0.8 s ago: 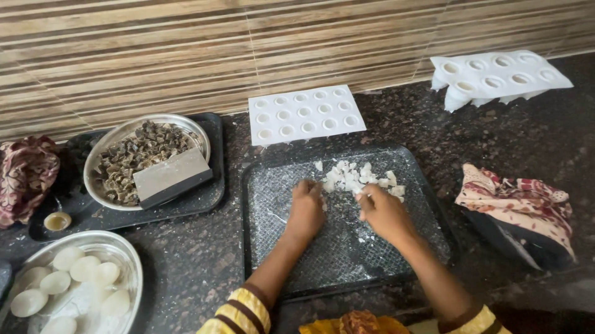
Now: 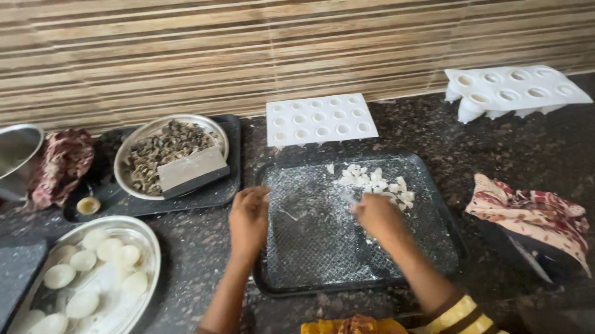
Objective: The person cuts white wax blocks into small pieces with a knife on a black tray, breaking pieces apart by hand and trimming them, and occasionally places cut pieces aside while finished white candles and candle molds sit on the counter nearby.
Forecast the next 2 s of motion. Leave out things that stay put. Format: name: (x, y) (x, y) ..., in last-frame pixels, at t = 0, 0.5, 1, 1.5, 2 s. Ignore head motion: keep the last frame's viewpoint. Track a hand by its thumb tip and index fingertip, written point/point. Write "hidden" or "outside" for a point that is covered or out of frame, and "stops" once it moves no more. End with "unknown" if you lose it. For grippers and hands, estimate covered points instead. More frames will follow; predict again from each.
knife with light blue handle: (357, 203) (404, 222) (263, 239) (253, 271) (255, 247)
left hand: (267, 201)/(268, 192) (195, 239)/(196, 230) (86, 309)/(84, 300) (112, 300)/(88, 295) (105, 300)/(96, 294)
right hand: (357, 211)/(363, 215) (343, 208)/(353, 208) (241, 206)/(242, 222) (241, 256)/(239, 273) (243, 231)/(243, 248)

